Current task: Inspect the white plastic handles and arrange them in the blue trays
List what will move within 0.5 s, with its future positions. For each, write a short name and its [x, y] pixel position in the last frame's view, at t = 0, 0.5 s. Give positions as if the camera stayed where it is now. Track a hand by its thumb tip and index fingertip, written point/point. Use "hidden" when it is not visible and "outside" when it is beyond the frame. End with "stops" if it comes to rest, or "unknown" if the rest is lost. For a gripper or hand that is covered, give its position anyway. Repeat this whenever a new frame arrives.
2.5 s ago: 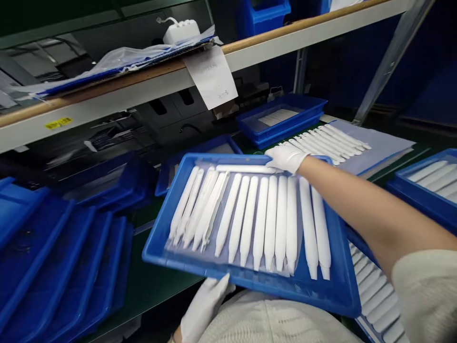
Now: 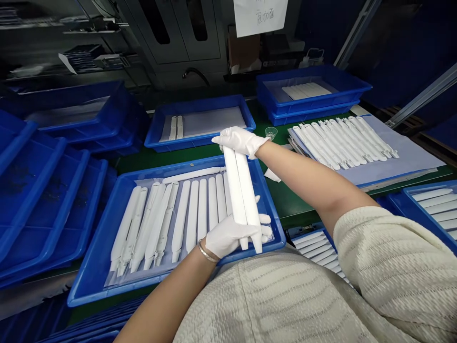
left hand: [258, 228]/[257, 196] [252, 236]/[260, 233]

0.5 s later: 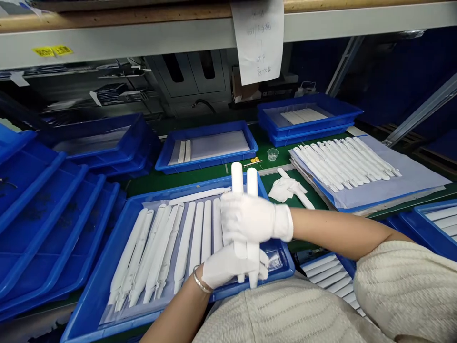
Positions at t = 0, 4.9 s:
long white plastic handle: [253, 227] [254, 217]
left hand: [260, 262]/[267, 258] [262, 247]/[260, 245]

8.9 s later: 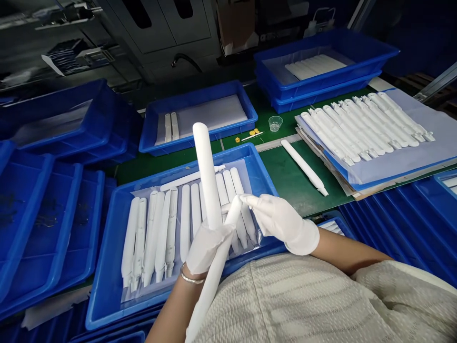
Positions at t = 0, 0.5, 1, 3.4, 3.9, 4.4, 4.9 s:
long white plastic handle: [215, 269] [218, 270] [219, 270] [216, 279] [217, 275] stops
right hand: [257, 209]/[239, 198] [253, 204]/[236, 190] [249, 210]/[231, 195] [233, 201]/[246, 203] [250, 180]/[243, 194] [237, 200]/[250, 209] [246, 190]/[245, 202]

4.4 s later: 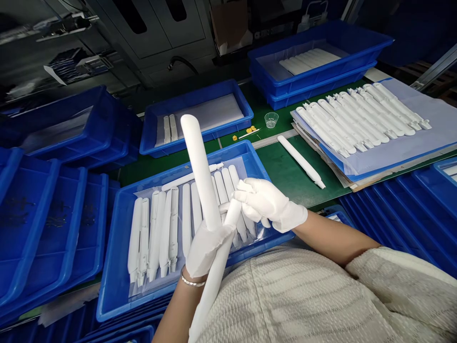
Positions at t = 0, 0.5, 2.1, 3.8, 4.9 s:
white wiping cloth: [251, 209] [253, 206] [258, 200] [237, 200] [254, 194]
right hand: [232, 194]/[245, 203] [240, 184]/[240, 196] [247, 177]/[242, 183] [226, 187]/[239, 192] [241, 169]/[251, 178]

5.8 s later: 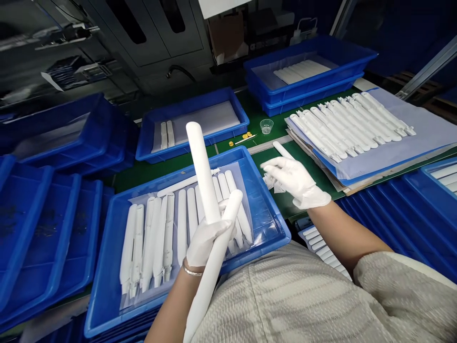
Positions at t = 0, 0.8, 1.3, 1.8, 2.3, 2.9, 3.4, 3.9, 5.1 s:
long white plastic handle: [204, 181] [210, 175] [207, 176] [208, 174] [209, 175] [209, 174] [209, 177] [209, 176] [195, 173]
left hand: [230, 220]/[234, 200] [239, 219]/[237, 202] [236, 220]/[234, 201] [238, 219]/[236, 202] [239, 220]/[236, 203] [239, 220]/[236, 203] [237, 221]/[236, 202] [238, 221]/[235, 203] [227, 213]/[226, 193]

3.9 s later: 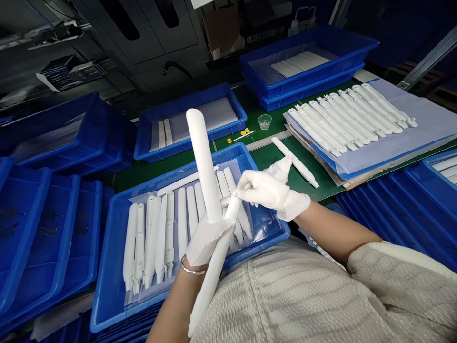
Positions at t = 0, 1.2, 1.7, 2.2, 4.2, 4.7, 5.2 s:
long white plastic handle: [206, 173] [191, 171] [181, 163] [199, 163] [205, 167] stops
long white plastic handle: [215, 262] [212, 256] [214, 242] [219, 247] stops
left hand: [235, 218]/[233, 200] [225, 210]/[224, 190] [226, 204]/[222, 182] [235, 205]/[232, 190] [237, 209]/[235, 192] stops
right hand: [233, 192]/[241, 193] [233, 171]/[240, 182] [231, 173]/[237, 182] [224, 184]/[237, 184] [233, 187]/[241, 188] stops

